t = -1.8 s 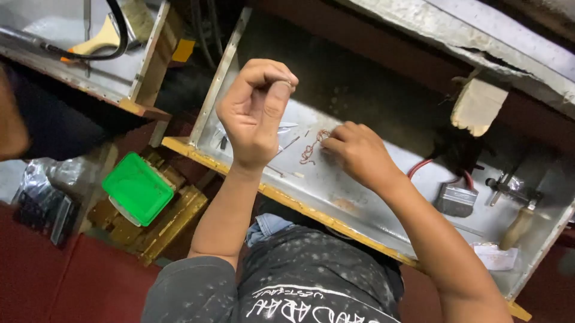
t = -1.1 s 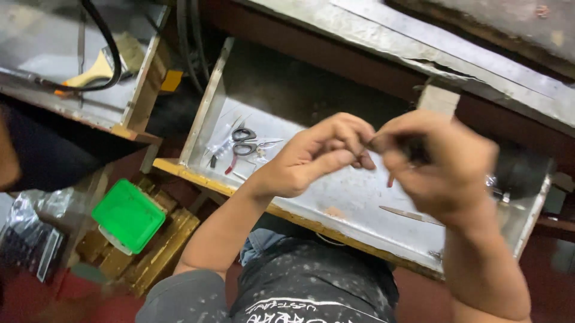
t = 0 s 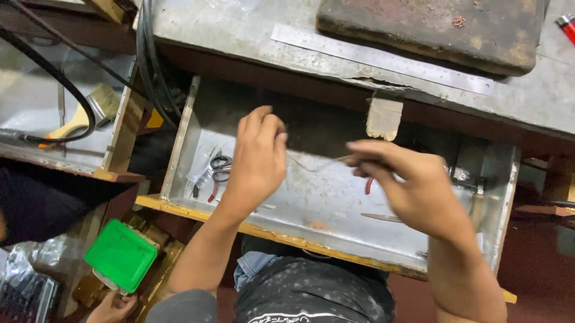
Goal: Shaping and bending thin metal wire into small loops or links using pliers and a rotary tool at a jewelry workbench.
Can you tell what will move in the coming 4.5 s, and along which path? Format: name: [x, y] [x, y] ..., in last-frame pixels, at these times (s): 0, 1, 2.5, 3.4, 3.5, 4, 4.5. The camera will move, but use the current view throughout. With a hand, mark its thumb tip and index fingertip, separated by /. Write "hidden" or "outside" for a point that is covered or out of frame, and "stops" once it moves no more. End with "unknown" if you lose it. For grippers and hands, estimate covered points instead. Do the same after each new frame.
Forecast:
thin copper chain: [322, 166] [400, 130] [402, 139] [384, 150] stops
left hand: [280, 135]/[282, 134] [396, 130]/[397, 135] [404, 142]/[409, 126] [396, 149]/[399, 152] [397, 148]/[401, 150] [399, 147]/[402, 144] [392, 150]/[397, 148]
right hand: [364, 168]/[351, 147] [404, 136]/[405, 136] [410, 140]/[408, 144] [395, 148]/[403, 156] [399, 149]/[403, 156] [404, 145]/[406, 151] [396, 159]/[399, 152]

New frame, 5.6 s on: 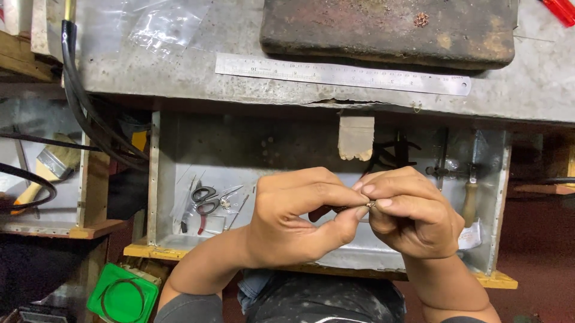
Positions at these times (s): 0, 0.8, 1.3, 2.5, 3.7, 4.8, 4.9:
thin copper chain: [369, 205] [324, 198] [314, 225] [339, 146] [335, 138] stops
silver rotary tool handpiece: hidden hidden hidden outside [380, 185] stops
left hand: [364, 209]/[365, 200] [322, 203]/[319, 198] [302, 211]/[297, 204] [337, 147]/[338, 147] [337, 140]/[331, 144] [340, 141]/[336, 141] [339, 140]/[336, 140]
right hand: [374, 209]/[384, 204] outside outside/[563, 264] outside [348, 171]/[372, 160] [349, 167]/[373, 156] [348, 166]/[373, 156]

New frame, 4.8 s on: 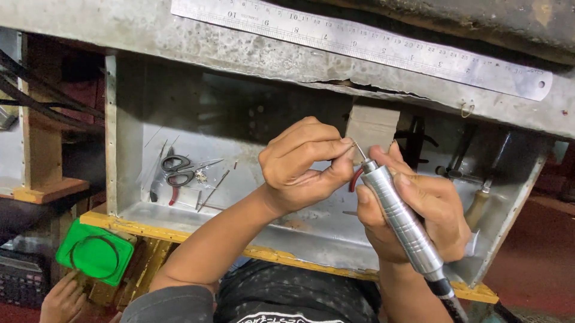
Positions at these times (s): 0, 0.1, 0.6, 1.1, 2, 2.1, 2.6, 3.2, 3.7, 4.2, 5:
thin copper chain: [351, 142] [352, 141] [355, 149] [334, 169] [279, 267] [283, 269] [320, 171] [327, 192] [350, 212] [356, 221] [351, 218]
silver rotary tool handpiece: [402, 220] [404, 219] [438, 249] outside hidden hidden hidden hidden hidden hidden hidden
left hand: [354, 147]/[348, 147] [354, 146]/[349, 146] [354, 149]/[349, 151] [336, 171]/[325, 172] [257, 232]/[251, 241] [263, 225]/[257, 234] [321, 173]/[317, 179] [327, 190]/[326, 194] [350, 214]/[347, 214] [355, 224]/[349, 224] [350, 220]/[345, 223]
right hand: [361, 187]/[398, 180] [359, 185]/[398, 180] [392, 221]/[427, 202] outside [508, 194]/[496, 206] [512, 197]/[506, 208] outside [469, 189]/[449, 186] [369, 209]/[365, 208] [363, 210]/[363, 215] [342, 211]/[362, 211]

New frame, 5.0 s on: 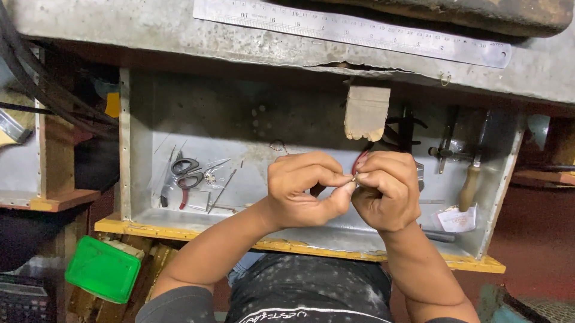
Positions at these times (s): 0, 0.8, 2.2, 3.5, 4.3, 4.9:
left hand: [353, 179]/[349, 183] [357, 171]/[360, 173] [359, 178]/[357, 176] [359, 178]/[359, 177] [352, 168]/[353, 168] [343, 168]/[344, 167]
right hand: [346, 172]/[362, 174] [365, 167]/[368, 172] [354, 175]/[354, 172] [365, 173]/[362, 173] [463, 236]/[445, 232] outside/[420, 308]

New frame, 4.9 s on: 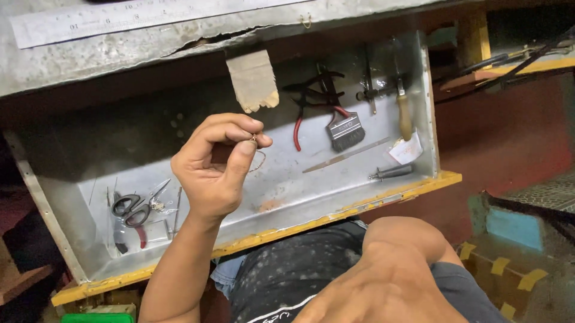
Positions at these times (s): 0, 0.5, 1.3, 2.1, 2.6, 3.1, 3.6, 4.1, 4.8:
thin copper chain: [258, 153] [250, 154] [244, 136] [215, 184] hidden hidden hidden hidden [220, 137]
small pliers with red and black handles: [132, 231] [132, 231] [132, 231] [132, 231] [132, 231] [132, 231] [113, 206] [271, 194] [277, 161]
red-handled cutters: [314, 112] [314, 112] [310, 115] [354, 99] [348, 109] stops
left hand: [248, 139]/[250, 139] [246, 137]/[248, 136] [241, 140]/[243, 134] [283, 159]/[286, 153] [253, 148]/[262, 144] [258, 153]/[264, 147] [246, 142]/[247, 134] [204, 163]/[207, 156] [221, 142]/[222, 142]
right hand: [375, 255]/[352, 240] [423, 253]/[370, 227] [318, 112]/[314, 99] [359, 86]/[361, 82] [369, 93]/[363, 104] [144, 199]/[108, 208] [106, 208]/[95, 208] [251, 170]/[248, 177] [263, 179]/[249, 162]

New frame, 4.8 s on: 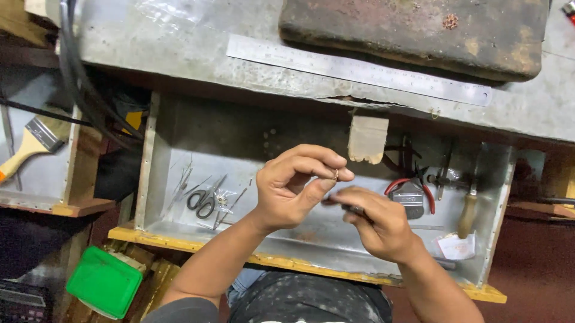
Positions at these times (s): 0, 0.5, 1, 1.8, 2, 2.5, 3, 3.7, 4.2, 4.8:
thin copper chain: [335, 175] [353, 194] [354, 194] [355, 197] [354, 196] [353, 196] [353, 198] [326, 178] stops
small pliers with red and black handles: [346, 205] [358, 207] [359, 206] [363, 212] stops
left hand: [335, 179]/[334, 179] [352, 195]/[349, 193] [354, 195]/[350, 193] [353, 196]/[351, 194] [350, 197]/[351, 193] [347, 197]/[350, 194] [349, 198]/[350, 195] [352, 204]/[354, 203] stops
right hand: [338, 219]/[331, 199] [344, 198]/[344, 193] [339, 194]/[337, 190] [342, 199]/[341, 198] [344, 204]/[344, 203] [345, 203]/[344, 202] [345, 198]/[345, 199] [349, 193]/[345, 210] [354, 191]/[345, 208] [352, 190]/[345, 202]

